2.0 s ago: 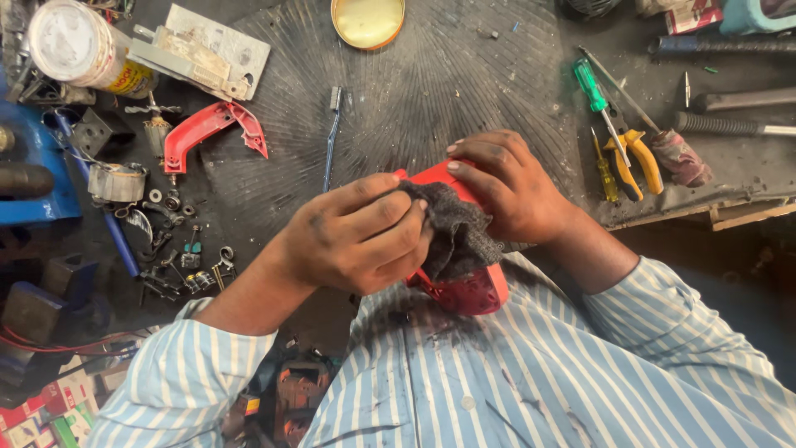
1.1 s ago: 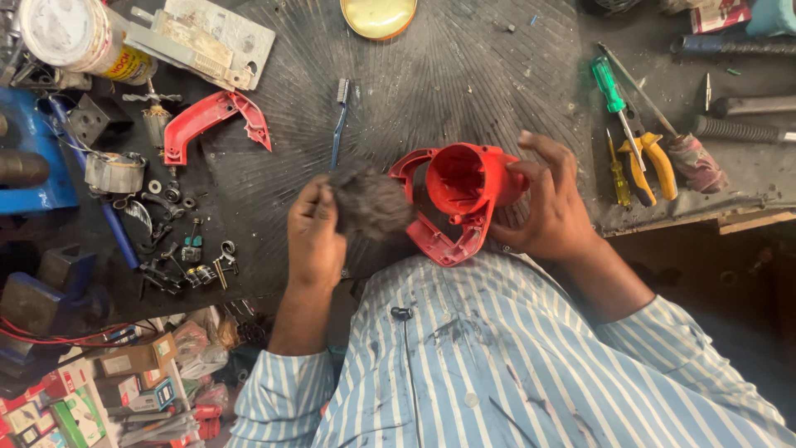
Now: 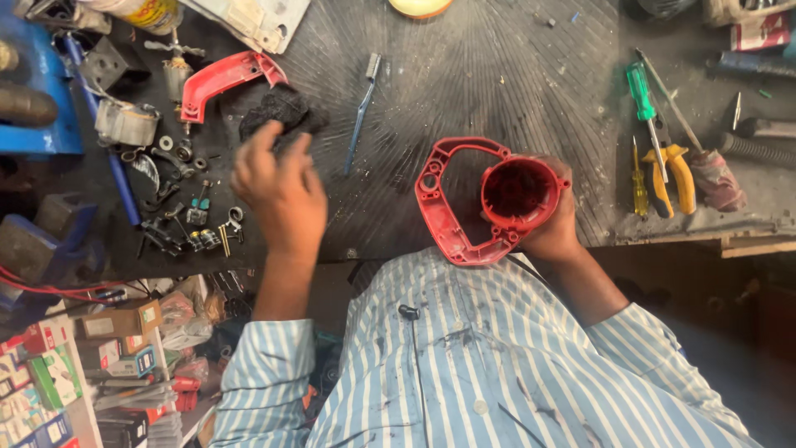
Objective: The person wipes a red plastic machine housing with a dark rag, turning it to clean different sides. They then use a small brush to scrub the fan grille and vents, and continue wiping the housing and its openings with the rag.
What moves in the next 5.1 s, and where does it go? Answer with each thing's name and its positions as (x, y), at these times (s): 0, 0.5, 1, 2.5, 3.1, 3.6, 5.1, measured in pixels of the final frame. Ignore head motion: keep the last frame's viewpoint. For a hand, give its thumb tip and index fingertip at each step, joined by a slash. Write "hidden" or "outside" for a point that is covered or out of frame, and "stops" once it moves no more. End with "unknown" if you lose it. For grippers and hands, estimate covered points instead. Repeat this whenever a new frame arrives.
red plastic machine housing: (495, 199) (504, 199) (453, 191) (490, 149) (508, 152) (511, 151) (505, 153)
blue toothbrush: (362, 112) (370, 94) (408, 87) outside (435, 4) outside (452, 185)
left hand: (305, 160)/(298, 136) (363, 136)/(357, 138) (391, 150)/(403, 151) (364, 28)/outside (411, 37)/outside (380, 35)/outside (439, 182)/(408, 178)
right hand: (483, 218)/(525, 163) (490, 239)/(531, 185) (487, 267)/(518, 188) (480, 219)/(518, 116) (497, 207)/(528, 131) (483, 208)/(530, 133) (489, 213)/(524, 160)

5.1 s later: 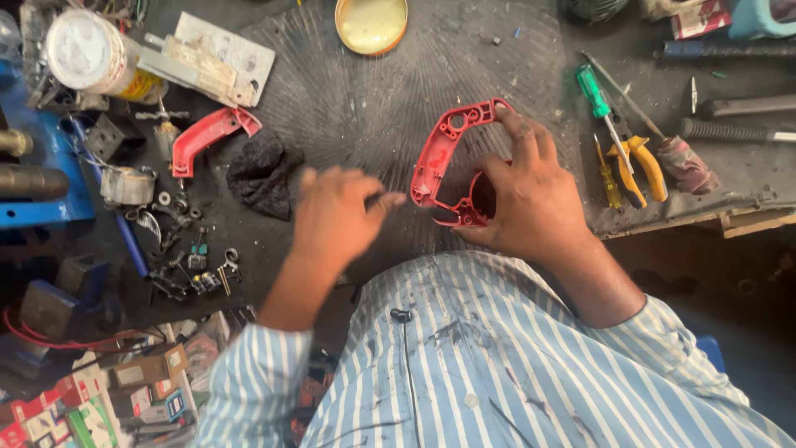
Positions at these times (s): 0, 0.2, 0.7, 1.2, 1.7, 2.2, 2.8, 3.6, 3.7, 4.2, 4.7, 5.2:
blue toothbrush: (417, 205) (418, 222) (417, 206) (385, 168) (428, 214) (408, 200) (402, 168) (412, 180) (408, 187) (410, 174) (411, 188) (415, 203)
left hand: (407, 203)/(379, 203) (408, 219)/(381, 222) (401, 196)/(375, 185) (392, 163)/(366, 155) (412, 200)/(388, 194) (395, 192)/(370, 182) (389, 160)/(363, 157) (397, 196)/(379, 214) (402, 199)/(384, 217) (391, 192)/(372, 211) (398, 203)/(379, 218) (395, 193)/(377, 188)

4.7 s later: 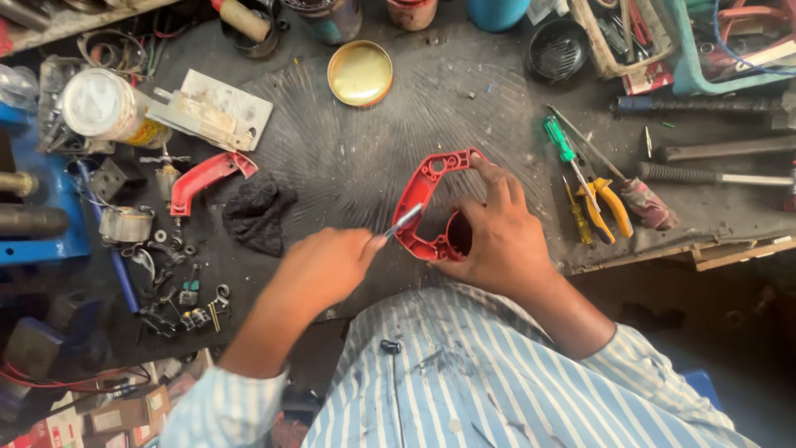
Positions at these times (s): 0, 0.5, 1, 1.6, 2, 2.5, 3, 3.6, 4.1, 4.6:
dark rag: (257, 213) (257, 213) (257, 213) (257, 217) (363, 218) (428, 204) (438, 196) (326, 146) (412, 194) (409, 205)
blue toothbrush: (396, 227) (400, 240) (334, 73) (341, 93) stops
left hand: (383, 241)/(365, 255) (380, 232)/(363, 227) (322, 103)/(319, 75) (265, 233)/(255, 220) (358, 216)/(345, 207) (423, 190)/(429, 156) (435, 166)/(423, 173) (320, 133)/(315, 136) (392, 242)/(397, 201) (421, 275)/(414, 243)
right hand: (436, 259)/(455, 208) (442, 264)/(456, 212) (436, 261)/(451, 206) (433, 256)/(450, 206) (432, 261)/(455, 207) (434, 257)/(458, 210) (431, 258)/(459, 211) (421, 270)/(453, 225) (425, 264)/(460, 217) (433, 261)/(456, 212)

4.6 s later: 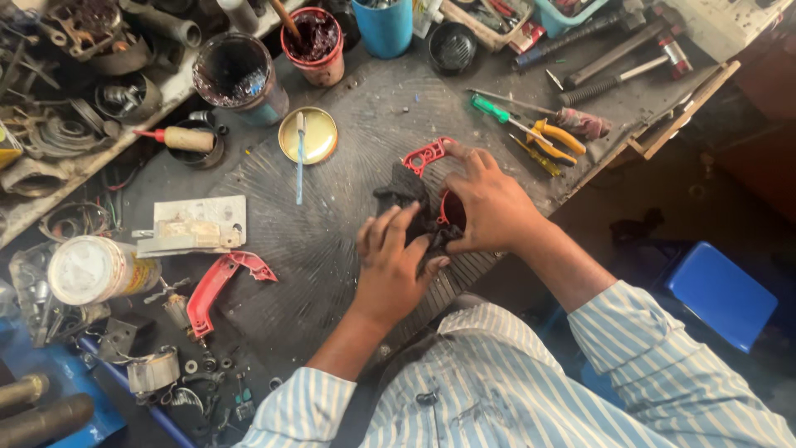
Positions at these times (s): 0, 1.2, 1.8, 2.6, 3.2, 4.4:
red plastic machine housing: (440, 194) (434, 195) (429, 196) (429, 196) (440, 214) (419, 231)
dark rag: (408, 208) (390, 212) (415, 207) (419, 216) (394, 245) (418, 246)
left hand: (448, 259)/(427, 238) (361, 220)/(355, 208) (404, 206)/(372, 183) (400, 198)/(399, 196) (383, 230)/(375, 224) (421, 284)/(421, 261)
right hand: (450, 246)/(446, 197) (443, 244)/(449, 197) (442, 248)/(436, 187) (440, 245)/(441, 189) (479, 248)/(464, 149) (462, 240)/(430, 197)

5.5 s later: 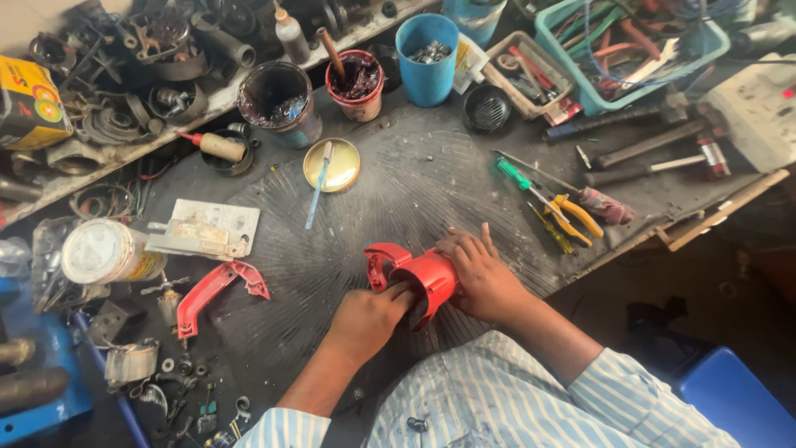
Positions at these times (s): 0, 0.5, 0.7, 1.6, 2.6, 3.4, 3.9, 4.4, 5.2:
red plastic machine housing: (417, 279) (427, 281) (455, 280) (437, 288) (437, 288) (437, 288) (437, 288) (431, 286) (443, 281)
dark rag: (410, 299) (350, 308) (336, 305) (381, 361) (405, 386) (489, 361) (371, 355) (329, 302) (393, 292)
left hand: (395, 307)/(405, 296) (342, 285)/(351, 259) (345, 281)/(349, 254) (375, 361)/(368, 356) (401, 399)/(388, 376) (478, 419)/(486, 359) (329, 340)/(353, 317) (335, 271)/(352, 265) (388, 292)/(371, 299)
right hand: (448, 297)/(438, 249) (449, 325)/(445, 267) (443, 328)/(435, 264) (378, 389)/(391, 342) (416, 401)/(411, 370) (490, 333)/(481, 350) (460, 330)/(468, 311) (402, 329)/(447, 257) (403, 315)/(431, 258)

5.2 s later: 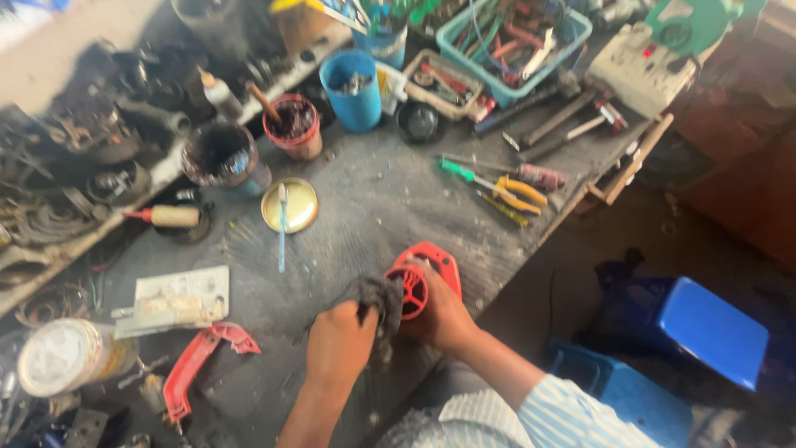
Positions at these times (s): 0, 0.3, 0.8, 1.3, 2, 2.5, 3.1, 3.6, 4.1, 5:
red plastic machine housing: (420, 284) (417, 290) (422, 274) (418, 274) (451, 286) (458, 292) (469, 302) (448, 305) (442, 307) (453, 317)
dark rag: (377, 306) (378, 342) (350, 303) (324, 331) (438, 287) (429, 293) (448, 289) hidden hidden (440, 320)
left hand: (373, 307)/(358, 320) (382, 364)/(368, 337) (389, 309)/(369, 295) (393, 346)/(356, 318) (426, 301)/(422, 290) (439, 305)/(425, 275) (450, 309)/(437, 294) (453, 336)/(437, 315) (453, 328)/(445, 281) (462, 324)/(447, 283)
right hand: (393, 324)/(403, 264) (460, 312)/(475, 275) (458, 279)/(467, 252) (441, 270)/(436, 241) (477, 299)/(461, 305) (481, 307)/(469, 311) (497, 329)/(475, 321) (461, 322)/(465, 322) (452, 341)/(448, 327) (442, 359)/(458, 343)

